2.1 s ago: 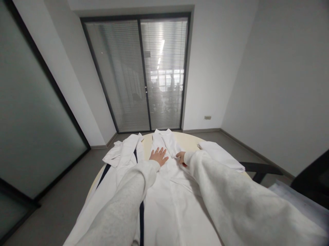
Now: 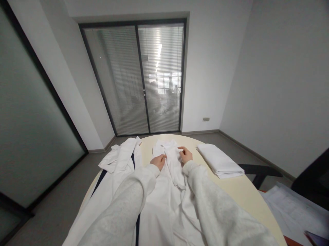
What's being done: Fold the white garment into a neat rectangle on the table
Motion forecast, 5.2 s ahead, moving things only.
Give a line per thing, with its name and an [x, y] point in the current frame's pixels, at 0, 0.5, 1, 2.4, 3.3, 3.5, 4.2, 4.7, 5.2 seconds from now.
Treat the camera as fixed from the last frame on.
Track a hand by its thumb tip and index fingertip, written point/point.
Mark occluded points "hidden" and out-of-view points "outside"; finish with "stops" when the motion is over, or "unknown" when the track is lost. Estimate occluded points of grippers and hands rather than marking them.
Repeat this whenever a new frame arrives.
left hand: [164, 159]/[166, 157] [167, 162]/[170, 157] [168, 162]/[170, 159] [174, 165]/[175, 159] [167, 158]/[166, 153] [168, 160]/[168, 155] [163, 157]/[161, 149] [164, 159]/[165, 152] [170, 170]/[164, 164]
right hand: [180, 153]/[178, 149] [179, 152]/[178, 151] [190, 150]/[192, 152] [180, 148]/[178, 147] [167, 161]/[166, 159] [166, 166]/[165, 157] [171, 161]/[175, 153] [168, 163]/[170, 154] [166, 161]/[169, 152]

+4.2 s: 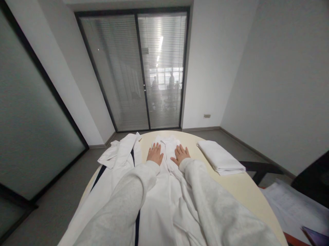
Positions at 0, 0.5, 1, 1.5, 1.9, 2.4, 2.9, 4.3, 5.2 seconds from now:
left hand: [163, 153]/[161, 146] [164, 155]/[165, 149] [170, 166]/[164, 160] [165, 159]/[162, 151] [166, 159]/[163, 153] [171, 162]/[168, 160] [170, 163]/[168, 161] [171, 164]/[168, 160] [172, 167]/[170, 156]
right hand: [171, 157]/[175, 149] [169, 160]/[170, 151] [166, 157]/[169, 148] [170, 167]/[172, 158] unknown

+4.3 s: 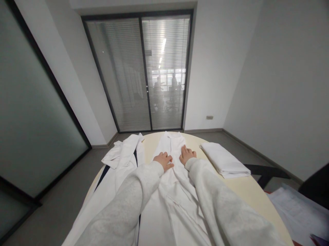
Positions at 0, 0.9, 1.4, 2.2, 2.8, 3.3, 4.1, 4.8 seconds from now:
white shirt: [172, 184] [172, 184] [171, 182] [172, 178] [172, 176] [174, 177] [173, 181] [175, 182]
left hand: [174, 165]/[171, 161] [175, 169]/[172, 157] [175, 168]/[170, 155] [173, 175]/[168, 161] [170, 167]/[167, 161] [169, 168]/[169, 163] [181, 181]/[183, 177] [178, 164]/[180, 169]
right hand: [181, 155]/[182, 147] [177, 157]/[178, 149] [178, 167]/[178, 159] [177, 162]/[177, 154] [185, 176]/[183, 172] [197, 191]/[192, 181] unknown

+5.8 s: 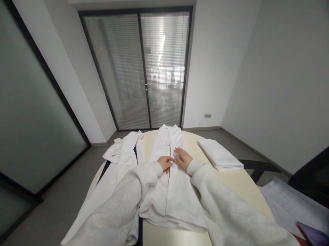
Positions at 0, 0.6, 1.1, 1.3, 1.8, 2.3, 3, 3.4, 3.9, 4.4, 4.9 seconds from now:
white shirt: [171, 174] [171, 174] [170, 174] [170, 174] [170, 174] [170, 176] [169, 177] [169, 179] [168, 179] [170, 181] [170, 182]
left hand: [172, 164]/[175, 162] [169, 160]/[170, 160] [169, 163]/[169, 155] [168, 160]/[168, 153] [167, 160]/[168, 153] [160, 152]/[160, 153] [154, 153]/[155, 152] [156, 158]/[158, 152] [155, 158]/[157, 153] [156, 159]/[162, 155] [167, 164]/[169, 155]
right hand: [174, 157]/[173, 151] [176, 176]/[170, 158] [170, 174]/[169, 158] [173, 178]/[169, 160] [170, 193]/[165, 169] [168, 172]/[164, 169] [170, 182]/[167, 183] [166, 183]/[162, 184] [168, 206]/[160, 205] [168, 164]/[170, 152] [167, 173]/[167, 158]

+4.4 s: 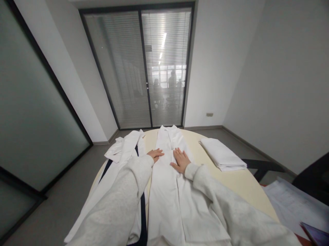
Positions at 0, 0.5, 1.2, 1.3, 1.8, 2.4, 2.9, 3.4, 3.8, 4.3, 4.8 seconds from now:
left hand: [158, 158]/[164, 154] [169, 163]/[172, 154] [172, 165]/[174, 154] [172, 165]/[173, 154] [171, 164]/[173, 155] [170, 160]/[173, 162] [165, 156]/[171, 154] [171, 151]/[169, 152] [172, 147]/[170, 147] [173, 150]/[175, 145] [161, 147]/[158, 144]
right hand: [171, 163]/[172, 151] [169, 172]/[169, 157] [171, 169]/[170, 155] [173, 169]/[171, 155] [187, 187]/[179, 172] [184, 190]/[175, 172] [184, 180]/[179, 181] [172, 180]/[167, 166] [172, 180]/[167, 166] [171, 180]/[171, 162] [177, 168]/[172, 160]

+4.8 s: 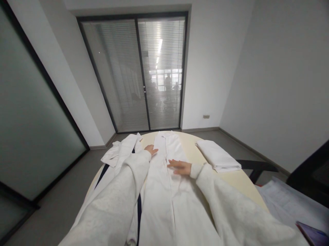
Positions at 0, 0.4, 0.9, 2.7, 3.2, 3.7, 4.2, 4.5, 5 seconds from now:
white shirt: [168, 187] [165, 182] [166, 180] [167, 187] [171, 192] [171, 185] [171, 187] [171, 189] [171, 192]
left hand: [158, 150]/[155, 147] [154, 150]/[151, 145] [153, 149]/[154, 146] [158, 160]/[158, 157] [157, 164]/[157, 164] [151, 159]/[157, 156] [154, 154]/[154, 156] [155, 159]/[153, 155] [155, 151]/[151, 149]
right hand: [173, 172]/[168, 164] [174, 151]/[179, 145] [179, 144]/[180, 141] [175, 162]/[175, 162] [182, 172]/[178, 166] [175, 162]/[172, 154] [177, 151]/[178, 150] [179, 153]/[178, 149] [180, 158]/[177, 154]

